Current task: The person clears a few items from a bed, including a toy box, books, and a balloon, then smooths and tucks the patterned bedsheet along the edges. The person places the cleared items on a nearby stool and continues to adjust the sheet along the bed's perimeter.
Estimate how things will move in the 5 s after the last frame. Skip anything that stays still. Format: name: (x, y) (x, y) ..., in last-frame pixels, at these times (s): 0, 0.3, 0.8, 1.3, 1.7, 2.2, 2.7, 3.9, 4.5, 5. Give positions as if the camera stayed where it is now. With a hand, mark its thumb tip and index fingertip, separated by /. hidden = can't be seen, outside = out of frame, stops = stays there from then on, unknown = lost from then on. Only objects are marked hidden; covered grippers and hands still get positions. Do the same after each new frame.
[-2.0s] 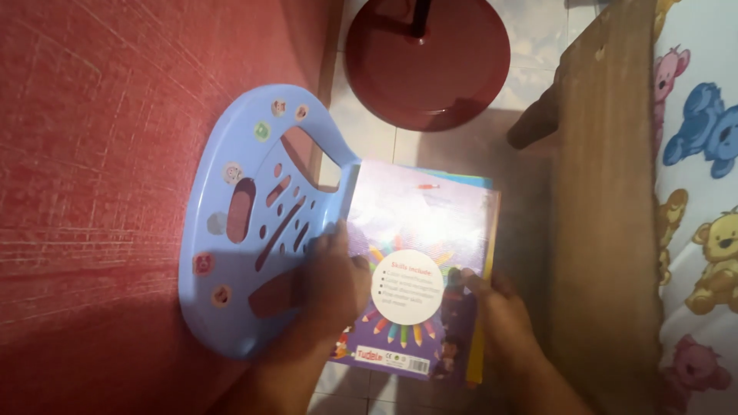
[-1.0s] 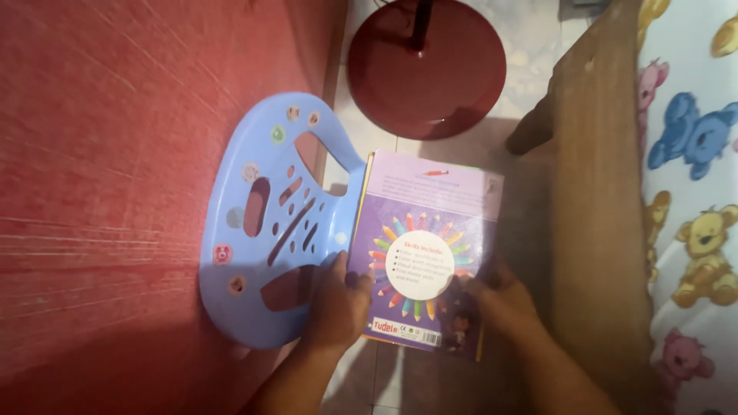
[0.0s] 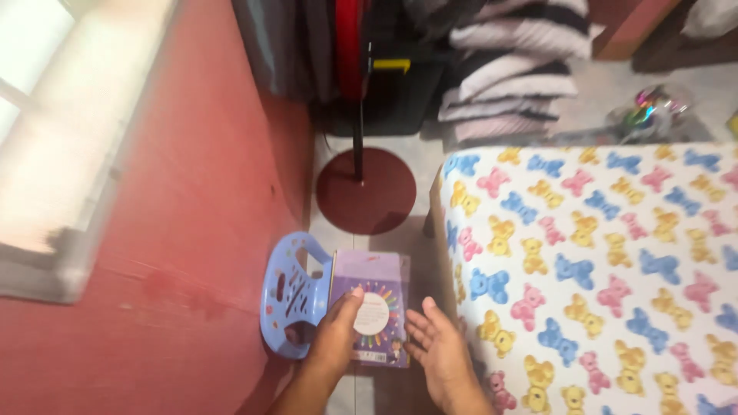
red and pink toy box with small toys: hidden outside outside outside outside outside outside outside (717, 316) (551, 282)
left hand: (355, 296)/(357, 291) (368, 269)/(371, 273) (583, 270)/(532, 260) outside outside outside outside outside (630, 277)/(623, 291) (473, 267)/(489, 288)
right hand: (432, 305)/(423, 304) (494, 305)/(457, 299) outside/(658, 334) outside outside outside outside outside outside/(729, 300) (602, 263)/(553, 262)

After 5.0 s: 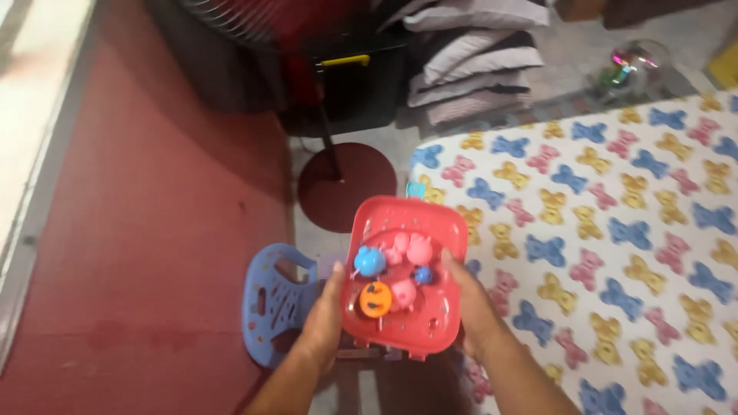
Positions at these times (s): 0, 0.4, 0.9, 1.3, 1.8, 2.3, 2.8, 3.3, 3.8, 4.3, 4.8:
red and pink toy box with small toys: (405, 274) (339, 277) (299, 284) (286, 281) (283, 279) (272, 280) (241, 304) (241, 304) (241, 304) hidden hidden
left hand: (336, 267)/(369, 283) (294, 288)/(323, 291) (266, 298)/(288, 298) (258, 295)/(273, 292) (260, 293)/(271, 290) (247, 298)/(256, 301) (260, 287)/(266, 285) (306, 229)/(304, 219) (413, 234)/(407, 219) outside/(710, 267) outside
right hand: (448, 251)/(423, 251) (376, 255)/(362, 264) (328, 266)/(320, 276) (314, 267)/(310, 274) (311, 266)/(308, 272) (313, 266)/(332, 265) (355, 267)/(376, 262) (446, 229)/(450, 219) (708, 328)/(654, 288) outside unknown

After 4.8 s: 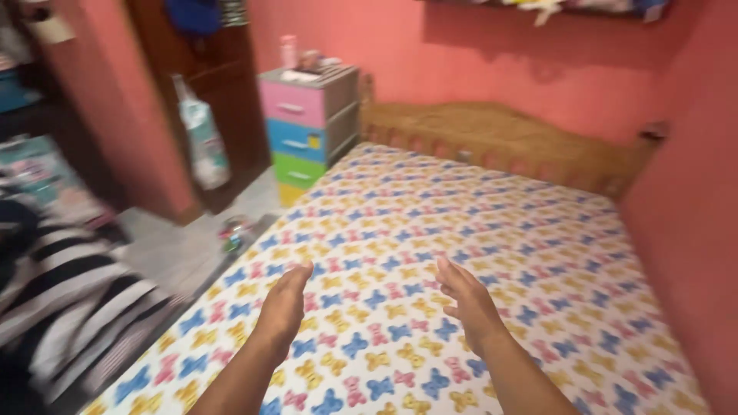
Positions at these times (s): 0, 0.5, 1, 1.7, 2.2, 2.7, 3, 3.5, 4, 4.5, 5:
teddy bear patterned bedsheet: (421, 282) (421, 282) (421, 282) (421, 282) (421, 282) (421, 282) (421, 282) (421, 282) (421, 282) (535, 353) (552, 348)
left hand: (305, 267)/(311, 270) (411, 237)/(411, 241) (484, 242)/(476, 240) (584, 278)/(557, 271) (714, 327)/(668, 318) outside/(736, 337) outside outside/(718, 401) outside outside outside
right hand: (447, 261)/(445, 263) (563, 269)/(553, 269) (684, 298)/(657, 295) outside outside outside outside outside outside outside outside

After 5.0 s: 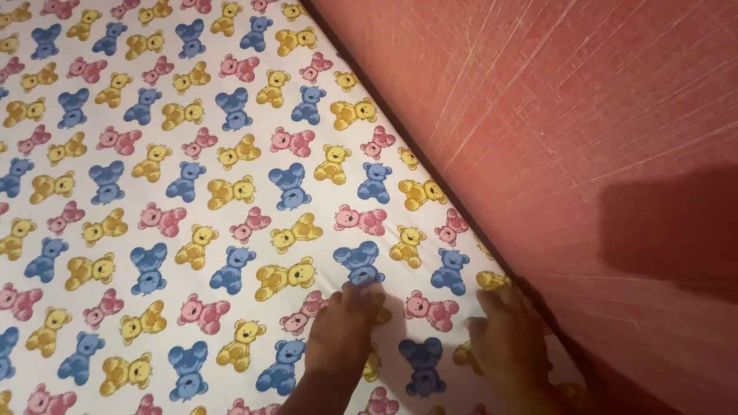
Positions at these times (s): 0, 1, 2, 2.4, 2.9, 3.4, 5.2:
teddy bear patterned bedsheet: (231, 219) (223, 228) (272, 202) (332, 205) (332, 205) (332, 205) (130, 240)
left hand: (372, 321)/(377, 305) (323, 237)/(328, 237) (517, 353)/(517, 355) (608, 381)/(601, 355) (584, 413)/(556, 321) (539, 406)/(541, 351) outside/(456, 354)
right hand: (473, 321)/(480, 291) (395, 302)/(403, 282) (519, 321)/(506, 317) (628, 353)/(621, 342) (634, 363)/(635, 348) (564, 348)/(574, 336) unknown

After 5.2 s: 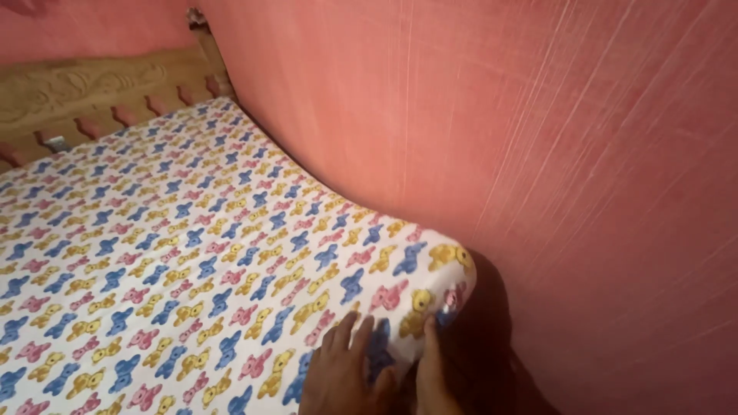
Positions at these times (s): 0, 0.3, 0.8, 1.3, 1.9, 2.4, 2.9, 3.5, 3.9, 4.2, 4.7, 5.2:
teddy bear patterned bedsheet: (202, 277) (205, 283) (240, 264) (259, 265) (278, 280) (295, 273) (286, 276) (293, 292) (291, 294) (300, 286) (302, 294) (302, 299)
left hand: (390, 375)/(367, 314) (393, 373)/(375, 329) (385, 369)/(376, 339) (393, 362)/(384, 341) (382, 355)/(381, 339) (434, 345)/(439, 335) (418, 353)/(426, 348) (428, 354)/(436, 346) (432, 347)/(429, 345) (438, 334)/(437, 332) (444, 331)/(447, 324) (475, 366)/(483, 363)

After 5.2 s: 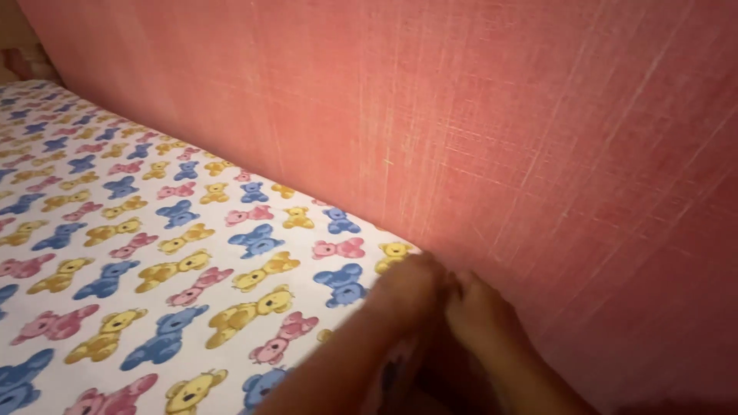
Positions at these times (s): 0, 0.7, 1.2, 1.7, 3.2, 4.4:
teddy bear patterned bedsheet: (161, 265) (147, 283) (132, 271) (138, 267) (144, 262) (161, 265)
left hand: (441, 300)/(450, 295) (371, 326)/(368, 288) (345, 299)/(344, 276) (373, 321)/(374, 289) (363, 277)/(364, 268) (306, 235)/(312, 235)
right hand: (451, 281)/(458, 277) (428, 319)/(449, 326) (398, 297)/(407, 306) (406, 285)/(434, 283) (389, 282)/(403, 292) (391, 290)/(421, 290)

